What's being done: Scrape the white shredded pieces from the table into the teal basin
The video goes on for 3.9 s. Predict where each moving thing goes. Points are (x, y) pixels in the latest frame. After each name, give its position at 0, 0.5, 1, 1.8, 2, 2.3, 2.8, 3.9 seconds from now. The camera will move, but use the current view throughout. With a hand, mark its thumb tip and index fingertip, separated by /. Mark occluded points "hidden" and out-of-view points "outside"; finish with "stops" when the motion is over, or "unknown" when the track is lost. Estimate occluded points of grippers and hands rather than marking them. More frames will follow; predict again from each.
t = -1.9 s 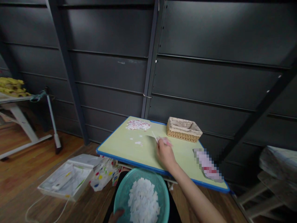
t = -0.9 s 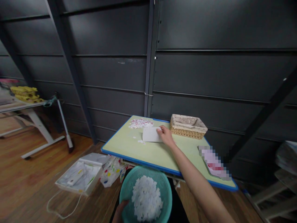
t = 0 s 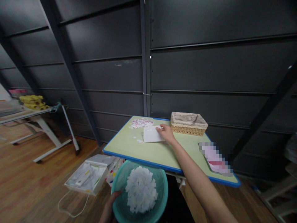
white plastic scraper: (152, 134) (149, 134) (150, 137) (145, 140) (144, 142) (140, 152) (151, 129) (139, 136)
teal plastic basin: (140, 191) (138, 190) (136, 189) (137, 190) (137, 190) (137, 190) (136, 189) (134, 188)
small white paper scraps: (139, 140) (139, 140) (139, 146) (136, 150) (136, 152) hidden hidden hidden
left hand: (124, 192)/(125, 188) (121, 190)/(123, 187) (120, 188)/(122, 186) (120, 188)/(123, 184) (121, 187)/(123, 184) (120, 188)/(122, 186) (119, 187)/(122, 185) (117, 188)/(119, 186)
right hand: (157, 128)/(157, 128) (154, 129)/(155, 129) (153, 131)/(155, 132) (151, 137)/(155, 137) (149, 139)/(155, 138) (147, 147)/(151, 144) (156, 127)/(156, 127) (146, 138)/(146, 140)

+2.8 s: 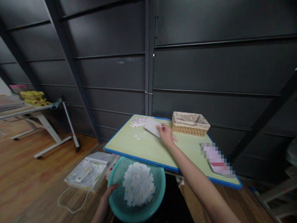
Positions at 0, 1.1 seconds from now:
white plastic scraper: (153, 128) (141, 135)
right hand: (158, 126)/(158, 126) (147, 137)/(147, 139)

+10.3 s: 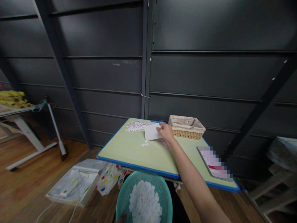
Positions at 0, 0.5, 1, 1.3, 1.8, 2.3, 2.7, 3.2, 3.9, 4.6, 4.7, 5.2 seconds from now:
white plastic scraper: (153, 132) (155, 140) (160, 149) (161, 151) (157, 159) (154, 141) (155, 144) (160, 146) (149, 143) (163, 151) (164, 152) (162, 162)
right hand: (158, 128)/(158, 125) (160, 133)/(158, 133) (169, 148)/(168, 145) (169, 152)/(169, 149) (166, 165)/(163, 165) (161, 141)/(161, 146) (162, 144)/(163, 148) (168, 148)/(168, 152) (157, 145)/(155, 146) (172, 157)/(169, 155) (173, 157)/(170, 155) (173, 164)/(171, 166)

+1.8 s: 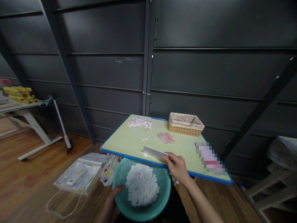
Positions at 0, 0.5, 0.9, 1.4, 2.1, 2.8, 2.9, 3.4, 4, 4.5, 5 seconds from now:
white plastic scraper: (155, 153) (153, 136) (154, 139) (159, 141) (149, 138) (162, 146) (163, 147) (160, 155) (153, 145) (154, 141) (155, 142)
right hand: (165, 158)/(162, 158) (161, 137)/(160, 141) (162, 139)/(162, 143) (167, 143)/(167, 147) (157, 140)/(155, 141) (170, 151)/(167, 149) (171, 151)/(168, 150) (170, 157)/(168, 159) (163, 148)/(159, 147) (162, 143)/(161, 145) (163, 145)/(161, 146)

